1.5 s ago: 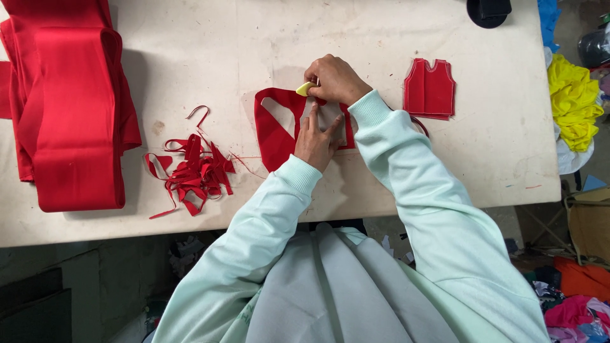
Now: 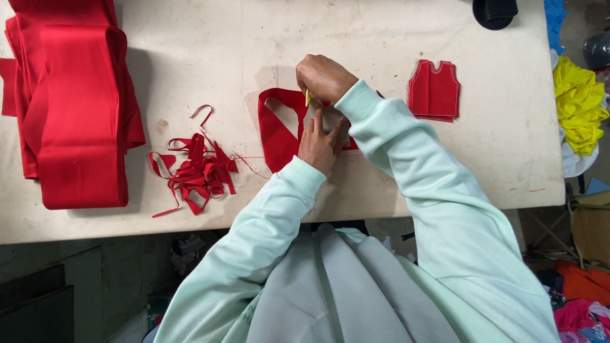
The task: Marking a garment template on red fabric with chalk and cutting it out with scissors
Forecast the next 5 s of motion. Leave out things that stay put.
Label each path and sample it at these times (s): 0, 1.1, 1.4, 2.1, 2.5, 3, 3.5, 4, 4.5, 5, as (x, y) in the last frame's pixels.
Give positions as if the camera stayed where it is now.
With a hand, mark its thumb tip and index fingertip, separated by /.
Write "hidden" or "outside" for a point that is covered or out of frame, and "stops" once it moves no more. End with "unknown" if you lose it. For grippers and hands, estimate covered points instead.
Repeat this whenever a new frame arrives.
yellow tailor's chalk: (308, 97) (305, 106) (303, 109) (299, 111) (295, 88) (323, 84) (353, 140) stops
left hand: (342, 137)/(344, 115) (340, 137)/(341, 119) (340, 137)/(339, 125) (341, 138)/(338, 127) (339, 139)/(344, 114) (315, 134)/(331, 117) (330, 138)/(324, 122) (330, 136)/(323, 125) (323, 137)/(324, 126) (316, 138)/(323, 128)
right hand: (324, 91)/(316, 96) (312, 104)/(307, 104) (312, 105)/(306, 111) (306, 112)/(302, 111) (296, 93)/(295, 91) (318, 92)/(323, 87) (350, 148)/(352, 140) stops

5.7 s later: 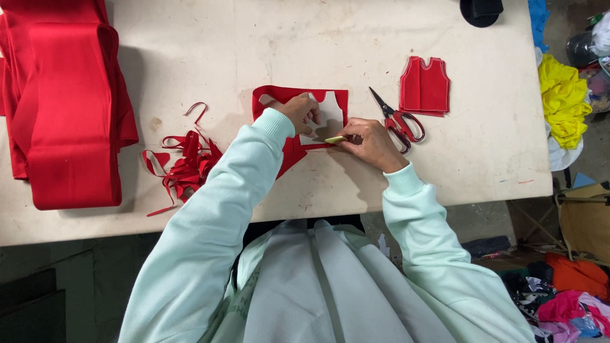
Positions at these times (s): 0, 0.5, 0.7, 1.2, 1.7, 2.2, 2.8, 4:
yellow tailor's chalk: (335, 139) (326, 141) (321, 141) (310, 143) (303, 143) (346, 115) (345, 113) (333, 112)
left hand: (310, 134)/(317, 124) (309, 131)/(318, 123) (308, 129)/(318, 122) (309, 129)/(317, 123) (308, 129)/(316, 123) (308, 132)/(316, 116) (323, 137)/(323, 126) (349, 152)/(329, 123)
right hand: (339, 142)/(336, 140) (328, 145)/(328, 141) (322, 145)/(323, 142) (313, 146)/(314, 143) (306, 146)/(307, 143) (340, 121)/(345, 118) (346, 122)/(344, 117) (329, 118)/(334, 111)

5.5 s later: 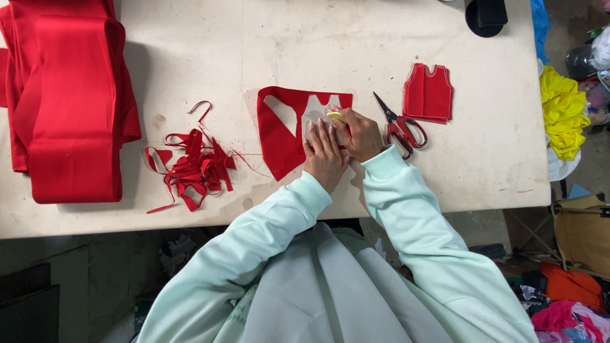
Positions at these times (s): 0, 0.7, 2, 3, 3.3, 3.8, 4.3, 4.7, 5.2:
left hand: (349, 156)/(331, 126) (349, 155)/(332, 127) (349, 154)/(333, 125) (344, 152)/(331, 124) (330, 152)/(335, 129) (324, 145)/(333, 128) (323, 138)/(328, 124) stops

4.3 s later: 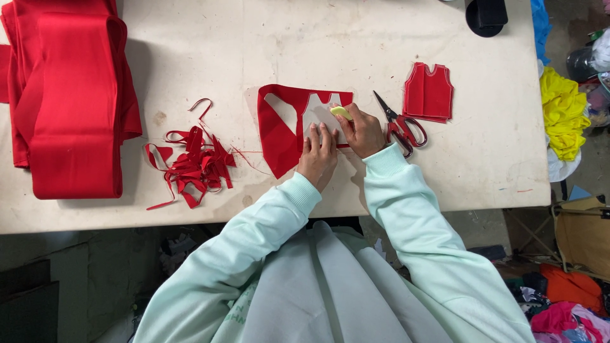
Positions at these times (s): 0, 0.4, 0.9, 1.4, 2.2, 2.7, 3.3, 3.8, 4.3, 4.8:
yellow tailor's chalk: (340, 112) (340, 113) (340, 113) (321, 104) (301, 138) (300, 141) (300, 131) (299, 124) (302, 107) (299, 111)
left hand: (323, 136)/(329, 122) (323, 134)/(331, 122) (324, 135)/(332, 123) (340, 162)/(334, 131) (346, 168)/(338, 144) (345, 168)/(338, 146) (346, 167)/(338, 143) (346, 166)/(337, 140) (349, 160)/(336, 132) (344, 166)/(335, 136)
right hand: (336, 117)/(341, 114) (336, 118)/(341, 114) (336, 117)/(341, 115) (317, 109)/(323, 105) (305, 134)/(301, 142) (304, 136)/(300, 142) (305, 125)/(304, 131) (306, 117)/(304, 124) (310, 98)/(304, 107) (307, 102)/(302, 110)

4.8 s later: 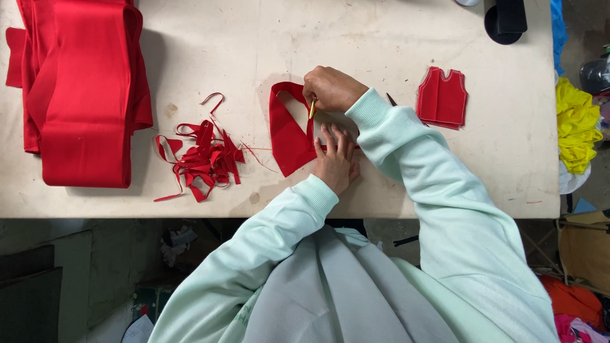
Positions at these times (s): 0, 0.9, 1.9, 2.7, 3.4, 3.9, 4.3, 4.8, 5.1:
yellow tailor's chalk: (312, 109) (300, 94) (316, 107) (315, 108) (312, 117) (311, 130) (311, 138) (311, 125) (311, 110)
right hand: (320, 100)/(315, 108) (298, 97)/(301, 98) (313, 103)/(316, 103) (323, 103)/(317, 108) (317, 111)/(315, 118) (315, 123)/(314, 129) (316, 132)/(315, 138) (316, 122)/(313, 126) (318, 107)/(313, 112)

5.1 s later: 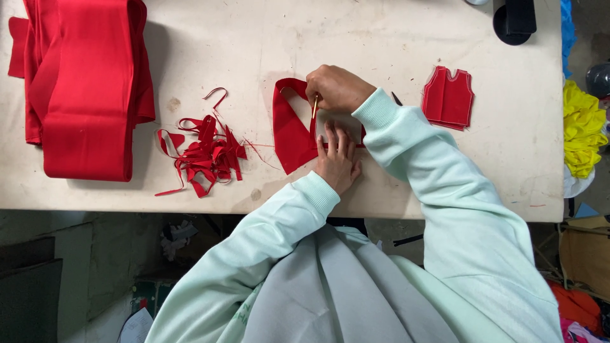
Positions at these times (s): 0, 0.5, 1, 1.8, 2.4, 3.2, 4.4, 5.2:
yellow tailor's chalk: (315, 107) (316, 105) (313, 116) (315, 132) (380, 97) (402, 165) stops
grey vest-shaped template: (338, 120) (338, 120) (338, 120) (342, 124) (344, 127) (269, 102) (239, 105) (239, 105)
red-handled scissors: (397, 100) (397, 100) (397, 100) (397, 100) (413, 117) (425, 129) (398, 141) (351, 123)
red fabric piece with cut-out hole: (313, 123) (313, 123) (313, 123) (313, 123) (313, 123) (313, 123) (313, 123) (332, 112)
left hand: (357, 163)/(349, 136) (360, 159)/(348, 128) (356, 163)/(348, 140) (357, 167)/(351, 140) (353, 158)/(353, 135) (269, 117)/(280, 104) (297, 96)/(301, 68) (305, 93)/(300, 70)
right hand: (321, 103)/(316, 109) (324, 100)/(318, 105) (319, 113)/(316, 117) (320, 128)/(316, 134) (377, 104)/(386, 76) (418, 152)/(425, 142) (397, 143)/(353, 164) (339, 117)/(304, 147)

